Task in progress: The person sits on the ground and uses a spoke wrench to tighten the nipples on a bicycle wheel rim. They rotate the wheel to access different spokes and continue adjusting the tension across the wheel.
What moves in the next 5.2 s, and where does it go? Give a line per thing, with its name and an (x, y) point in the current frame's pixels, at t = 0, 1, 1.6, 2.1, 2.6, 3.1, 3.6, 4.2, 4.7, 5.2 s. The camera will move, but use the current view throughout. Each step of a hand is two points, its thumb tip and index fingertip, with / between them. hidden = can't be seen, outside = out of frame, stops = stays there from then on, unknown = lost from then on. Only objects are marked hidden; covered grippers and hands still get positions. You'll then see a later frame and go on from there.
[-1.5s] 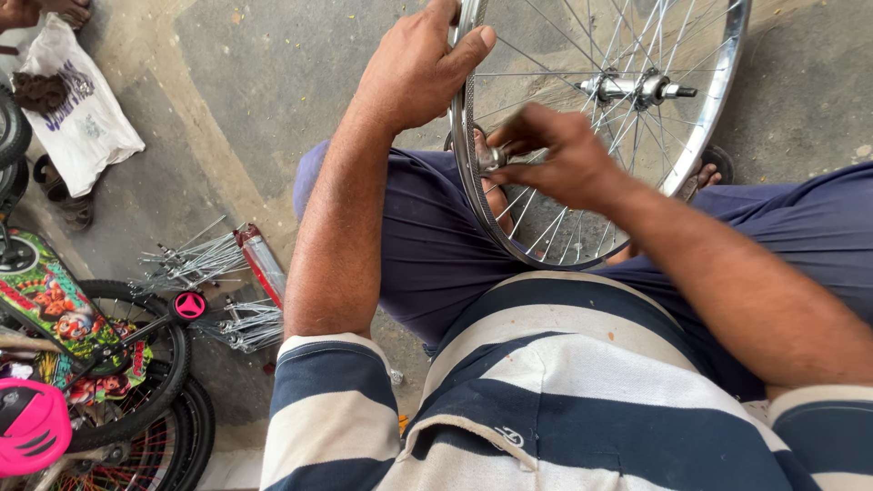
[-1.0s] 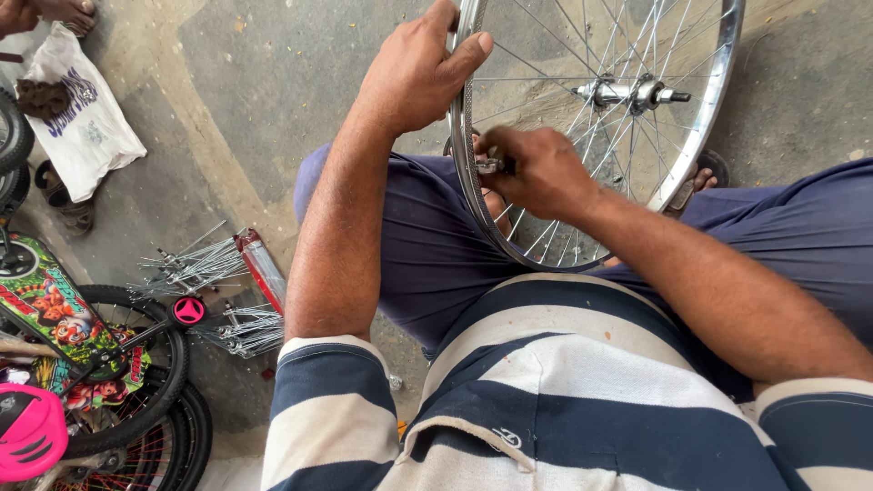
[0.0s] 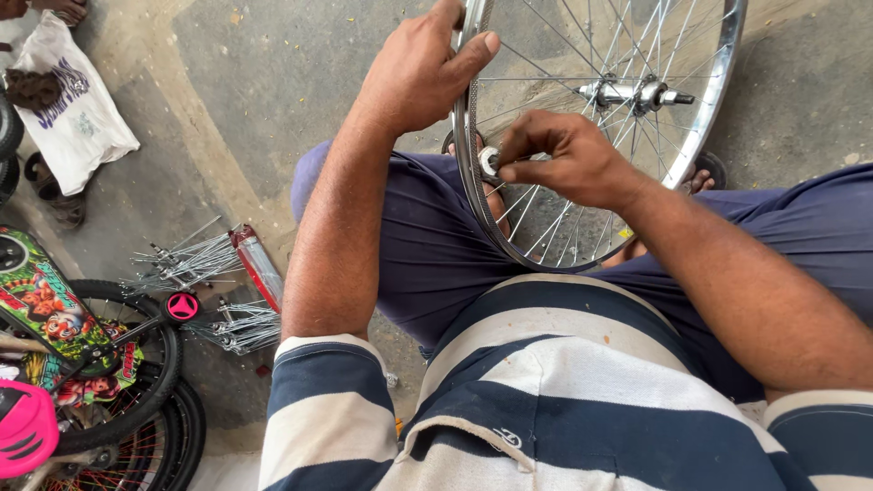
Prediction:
left hand: (491, 37)/(464, 34) (486, 37)/(461, 29) (484, 45)/(464, 24) (488, 36)/(466, 18) (482, 36)/(463, 14) (484, 42)/(464, 14) (484, 43)/(464, 15) (485, 44)/(465, 18) (488, 42)/(468, 11) (488, 42)/(465, 22)
right hand: (482, 178)/(484, 168) (483, 180)/(472, 156) (502, 165)/(506, 149) (482, 172)/(485, 145) (481, 168)/(481, 140) (490, 174)/(490, 139) (482, 166)/(482, 159) (488, 163)/(489, 140) (491, 173)/(484, 149) (492, 180)/(488, 148)

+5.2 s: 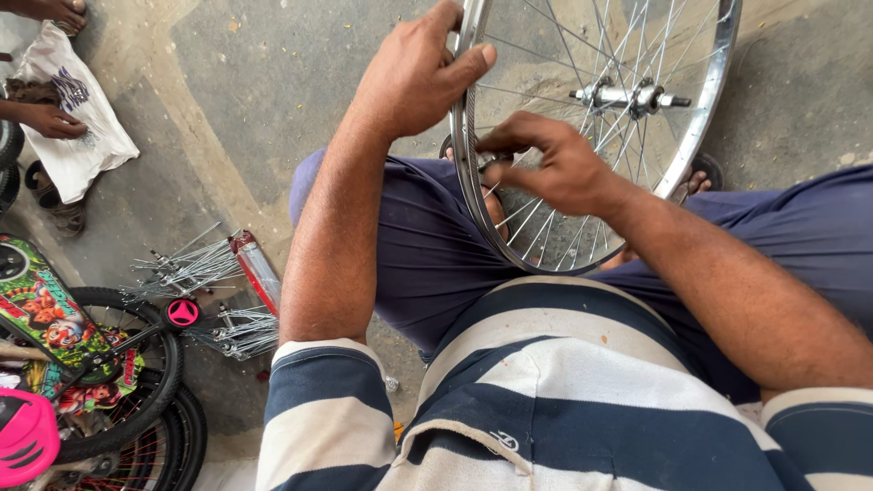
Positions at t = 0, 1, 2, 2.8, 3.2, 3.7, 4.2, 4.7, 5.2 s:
round metal spoke wrench: (490, 164) (487, 187) hidden (484, 169) (481, 170) (488, 174) (488, 170) (481, 171) (487, 174)
left hand: (487, 46)/(463, 25) (492, 6)/(465, 6) (471, 68)/(449, 19) (476, 63)/(456, 12) (477, 64)/(456, 8) (476, 64)/(459, 5) (473, 64)/(451, 12) (477, 64)/(457, 14) (477, 65)/(453, 22)
right hand: (491, 183)/(487, 152) (486, 203)/(487, 201) (504, 211)/(495, 199) (497, 195)/(490, 175) (481, 176)/(478, 165) (482, 176)/(481, 149) (481, 195)/(473, 147) (478, 192)/(476, 182) (489, 192)/(495, 157)

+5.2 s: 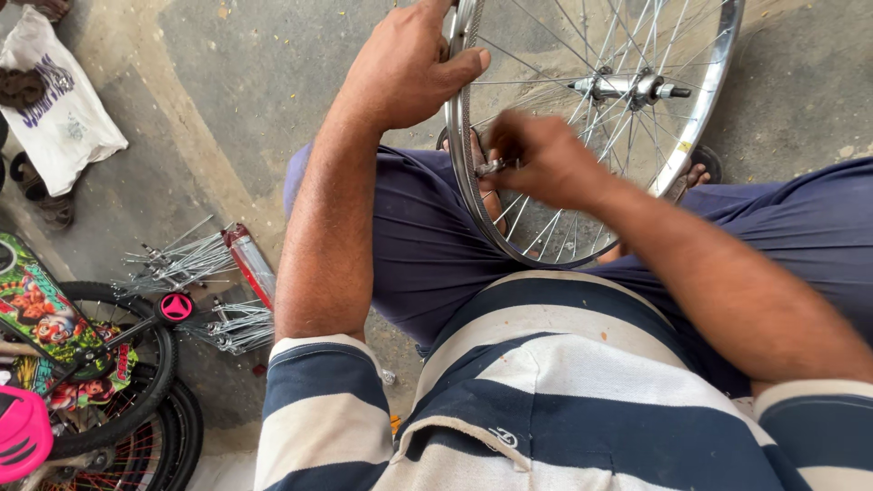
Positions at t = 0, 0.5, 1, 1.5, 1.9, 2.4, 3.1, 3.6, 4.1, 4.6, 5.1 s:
silver spoked bicycle wheel: (614, 89) (615, 85) (619, 89) (618, 85) (623, 81) (625, 71) (577, 28) outside outside outside (606, 55)
round metal spoke wrench: (491, 168) (488, 163) (487, 170) hidden hidden hidden (565, 243) hidden hidden hidden (631, 177)
left hand: (483, 56)/(460, 11) (484, 56)/(460, 9) (494, 9)/(464, 20) (487, 38)/(456, 27) (498, 32)/(464, 28) outside/(496, 13) outside/(456, 7) outside outside outside (495, 31)/outside
right hand: (492, 186)/(499, 150) (491, 187)/(489, 159) (492, 182)/(486, 167) (501, 220)/(499, 209) (502, 216)/(489, 205) (518, 173)/(512, 161) (606, 205)/(596, 202) (557, 236)/(560, 233) (529, 242)/(531, 238) (571, 206)/(577, 200) (614, 205)/(629, 192)

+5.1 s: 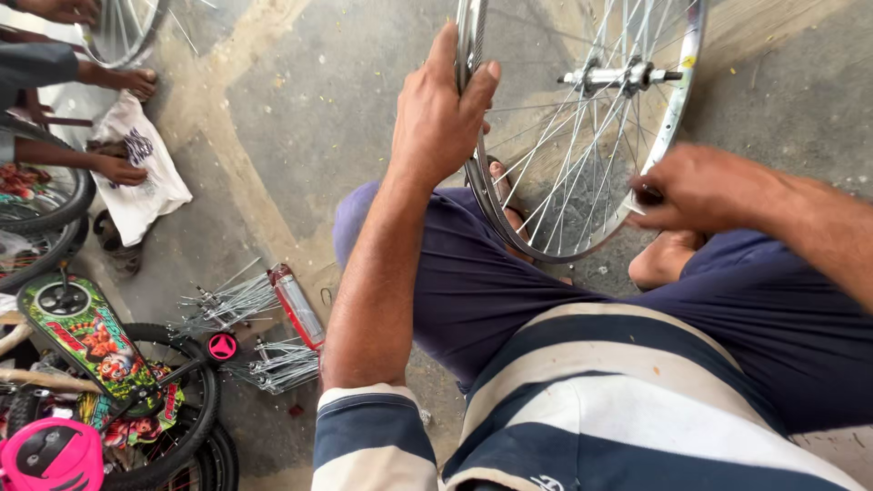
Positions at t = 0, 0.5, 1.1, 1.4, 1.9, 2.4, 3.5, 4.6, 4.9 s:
silver spoked bicycle wheel: (607, 78) (617, 115) (604, 129) (609, 124) (606, 126) (615, 116) (606, 92) (593, 121) (601, 125)
round metal spoke wrench: (647, 195) (508, 182) (513, 188) (511, 184) (501, 188) (518, 187) (509, 173) (500, 182) (488, 192)
left hand: (492, 64)/(457, 25) (482, 122)/(464, 99) (464, 90)/(458, 79) (467, 122)/(458, 85) (488, 89)/(462, 108) (491, 79)/(456, 101) (475, 53)/(457, 51) (477, 88)/(459, 86) (481, 87)/(463, 81)
right hand: (631, 225)/(647, 210) (506, 210)/(508, 185) (509, 209)/(511, 185) (507, 206)/(511, 183) (492, 209)/(504, 187) (502, 206)/(517, 183) (493, 195)/(503, 174) (507, 196)/(503, 184) (493, 213)/(489, 193)

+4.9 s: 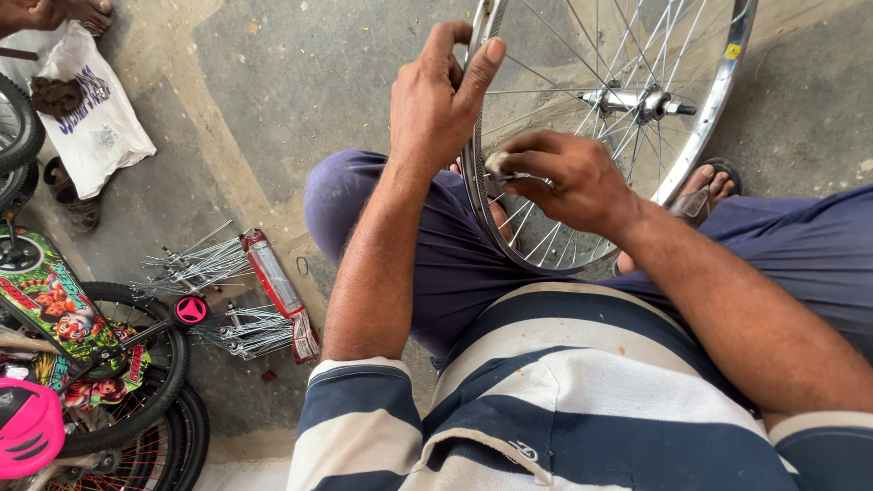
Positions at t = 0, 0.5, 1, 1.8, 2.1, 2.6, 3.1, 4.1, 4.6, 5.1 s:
round metal spoke wrench: (499, 166) (508, 181) (503, 178) (505, 179) (500, 181) (496, 165) (486, 171) (505, 213) stops
left hand: (500, 50)/(476, 44) (502, 54)/(482, 47) (504, 54)/(479, 60) (506, 55)/(487, 49) (502, 53)/(483, 44) (503, 58)/(479, 15) (496, 50)/(479, 46) (490, 48)/(472, 56) (488, 52)/(472, 67) (488, 49)/(471, 75)
right hand: (500, 189)/(497, 168) (495, 192)/(499, 164) (495, 199)/(498, 164) (498, 199)/(491, 165) (503, 197)/(508, 165) (496, 186)/(496, 170) (491, 180)/(490, 166) (503, 225)/(497, 202) (506, 235)/(501, 203) (509, 234)/(505, 217)

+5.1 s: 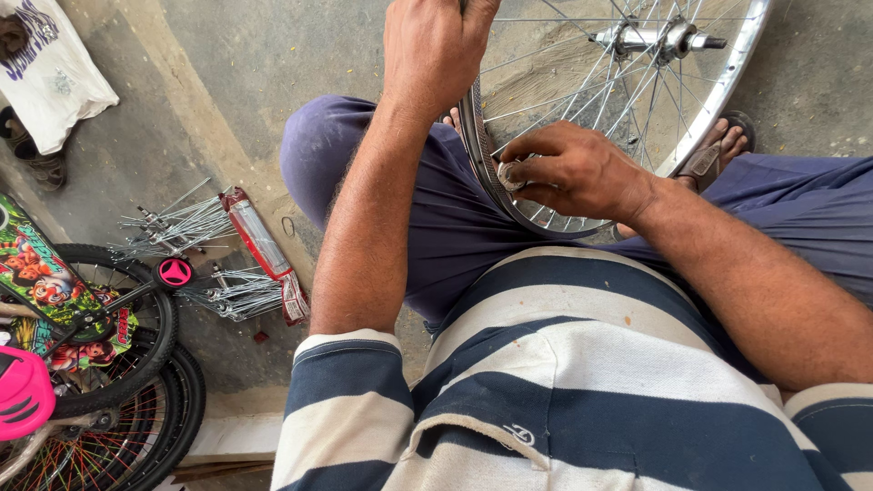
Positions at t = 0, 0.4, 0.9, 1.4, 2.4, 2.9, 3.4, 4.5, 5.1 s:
silver spoked bicycle wheel: (637, 40) (637, 41) (637, 39) (639, 35) (646, 39) (648, 43) stops
right hand: (515, 199)/(511, 180) (515, 191)/(515, 177) (521, 178)/(521, 164) (526, 185)/(530, 164) (520, 199)/(512, 179) (519, 197)/(517, 185) (526, 193)/(514, 174) (520, 202)/(515, 184) (521, 192)/(517, 170)

